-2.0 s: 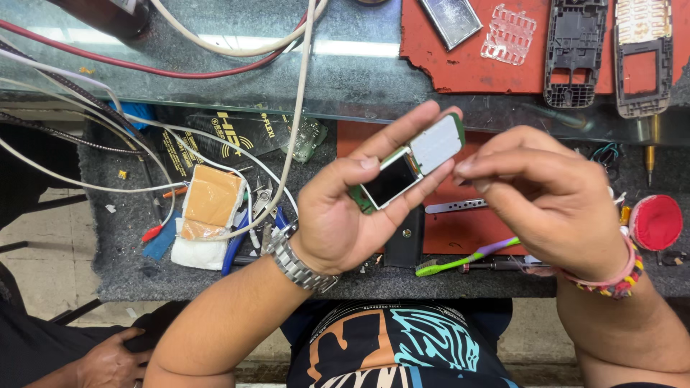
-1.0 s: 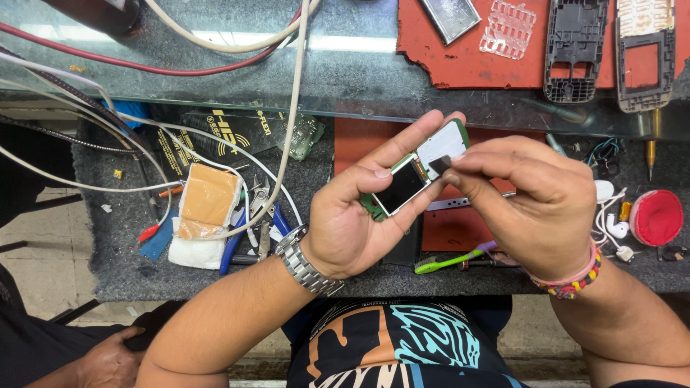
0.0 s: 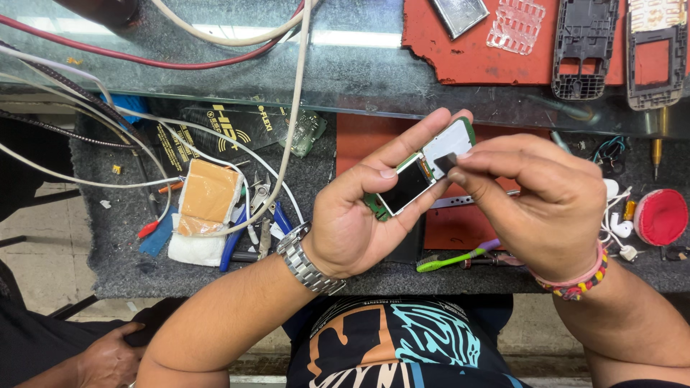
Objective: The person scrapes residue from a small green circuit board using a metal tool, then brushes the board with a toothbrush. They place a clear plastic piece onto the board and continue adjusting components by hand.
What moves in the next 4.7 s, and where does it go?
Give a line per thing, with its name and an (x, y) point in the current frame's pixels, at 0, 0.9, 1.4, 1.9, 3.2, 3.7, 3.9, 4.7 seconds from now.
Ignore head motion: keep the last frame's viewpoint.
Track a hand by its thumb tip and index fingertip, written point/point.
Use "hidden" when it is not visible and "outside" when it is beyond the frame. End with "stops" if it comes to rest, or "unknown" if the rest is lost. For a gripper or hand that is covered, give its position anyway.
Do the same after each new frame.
left hand: (386, 176)/(448, 112) (388, 174)/(448, 113) (388, 175)/(447, 114) (391, 176)/(451, 117) (398, 183)/(460, 124) stops

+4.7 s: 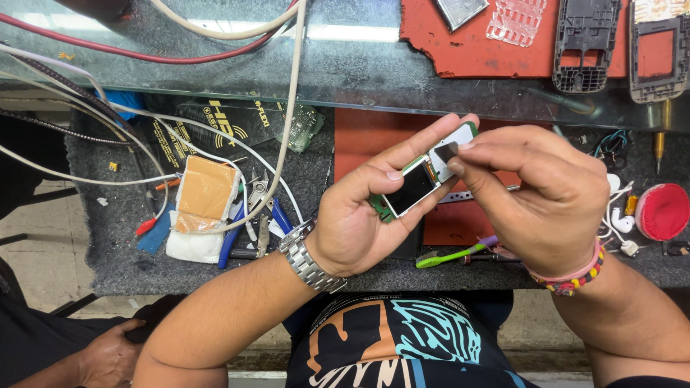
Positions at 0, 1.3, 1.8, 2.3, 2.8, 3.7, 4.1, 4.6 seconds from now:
green phone circuit board with screen: (428, 171) (428, 171) (429, 170) (421, 163) (413, 155) stops
small metal scraper blade: (446, 152) (446, 151) (447, 150) (451, 148) (442, 157) (444, 159) (440, 166) (440, 164)
left hand: (395, 178)/(457, 119) (395, 178)/(456, 120) (395, 175)/(457, 119) (384, 168)/(448, 107) (373, 163)/(437, 95) (373, 164)/(436, 96) (372, 165)/(437, 99) (374, 166)/(439, 101)
right hand: (462, 160)/(468, 143) (464, 161)/(470, 144) (463, 159)/(468, 144) (462, 159)/(469, 144) (454, 167)/(462, 150) (458, 167)/(463, 151) (450, 173)/(464, 154) (452, 172)/(462, 153)

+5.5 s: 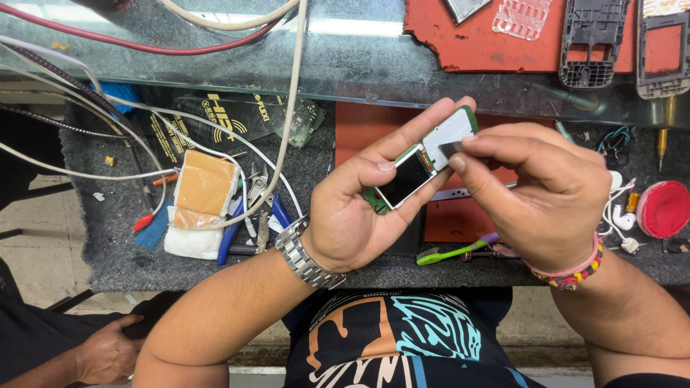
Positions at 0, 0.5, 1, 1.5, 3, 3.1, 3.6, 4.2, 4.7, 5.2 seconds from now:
left hand: (383, 168)/(450, 103) (384, 168)/(450, 103) (385, 171)/(451, 106) (387, 172)/(454, 107) (373, 162)/(436, 93) (371, 160)/(438, 91) (372, 161)/(439, 92) (372, 160)/(440, 94) (375, 162)/(443, 96) (376, 162)/(444, 99)
right hand: (459, 159)/(467, 138) (456, 158)/(465, 138) (458, 165)/(465, 144) (454, 160)/(459, 138) (458, 164)/(465, 143) (458, 165)/(464, 144) (455, 165)/(465, 144) (458, 166)/(464, 144) (466, 171)/(471, 151) (460, 166)/(464, 145)

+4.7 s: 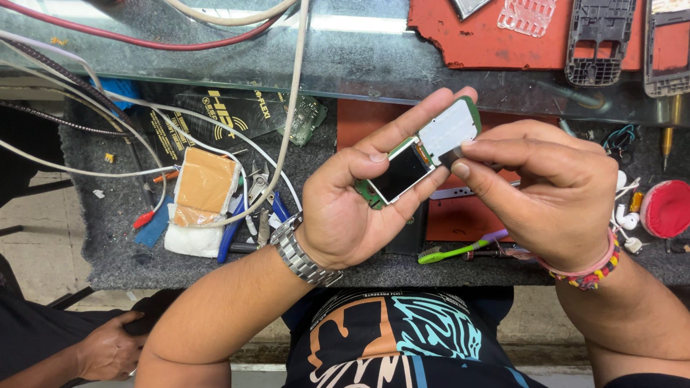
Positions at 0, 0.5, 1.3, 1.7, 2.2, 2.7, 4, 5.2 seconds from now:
green phone circuit board with screen: (422, 153) (421, 155) (424, 155) (426, 157) (424, 155) (427, 162) stops
small metal scraper blade: (451, 156) (451, 155) (452, 155) (448, 162) (466, 141) (464, 135) (457, 139) (469, 130)
left hand: (378, 160)/(446, 93) (379, 160)/(448, 96) (382, 162)/(450, 96) (384, 160)/(453, 96) (382, 161)/(451, 94) (388, 167)/(457, 104) (397, 174)/(464, 109) (392, 174)/(462, 110)
right hand: (469, 169)/(474, 149) (463, 165)/(467, 143) (465, 163)/(470, 141) (461, 167)/(462, 146) (481, 147)/(489, 130) (478, 145)/(487, 125) (468, 149)/(478, 127) (477, 140)/(491, 120)

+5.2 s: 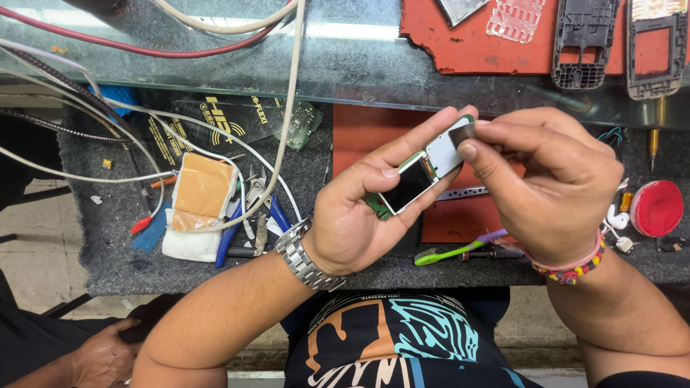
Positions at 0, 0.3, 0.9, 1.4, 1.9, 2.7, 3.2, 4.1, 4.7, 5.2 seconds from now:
green phone circuit board with screen: (426, 167) (426, 167) (428, 167) (425, 165) (415, 156) stops
small metal scraper blade: (461, 134) (456, 138) (471, 127) (475, 125) (456, 139) (448, 150) (443, 153) (446, 148) (443, 153) (446, 148)
left hand: (388, 177)/(454, 114) (386, 176)/(454, 115) (390, 175)/(455, 115) (387, 172)/(454, 113) (376, 163)/(441, 101) (374, 164)/(438, 98) (377, 166)/(443, 98) stops
right hand: (470, 143)/(483, 124) (465, 146)/(478, 126) (474, 138)/(488, 120) (475, 132)/(491, 115) (458, 151)/(469, 130) (457, 159)/(465, 136) (453, 161)/(462, 139) (454, 159)/(463, 136) (452, 158)/(461, 136) (462, 157)/(472, 135)

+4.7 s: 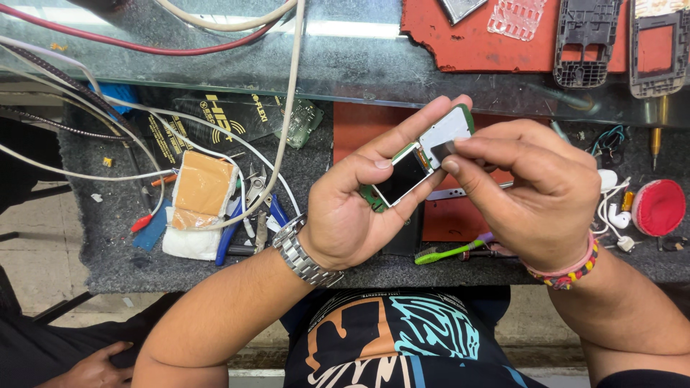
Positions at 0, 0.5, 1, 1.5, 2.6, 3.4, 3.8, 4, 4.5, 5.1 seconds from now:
green phone circuit board with screen: (422, 158) (419, 156) (399, 132) (394, 126) (423, 162) stops
small metal scraper blade: (443, 151) (447, 147) (451, 221) (458, 218) stops
left hand: (382, 167)/(447, 100) (380, 164)/(445, 98) (352, 142)/(423, 71) (331, 119)/(418, 69) (381, 183)/(446, 111) (391, 196)/(460, 124) (387, 196)/(460, 125) (386, 195)/(457, 129) (386, 194)/(461, 124) (379, 188)/(455, 122)
right hand: (453, 156)/(462, 135) (463, 155)/(473, 134) (461, 221)/(450, 215) (471, 197)/(464, 180) (446, 168)/(449, 127) (446, 173)/(448, 142) (451, 169)/(450, 145) (452, 168)/(450, 145) (452, 168)/(450, 145) (456, 161)/(445, 144)

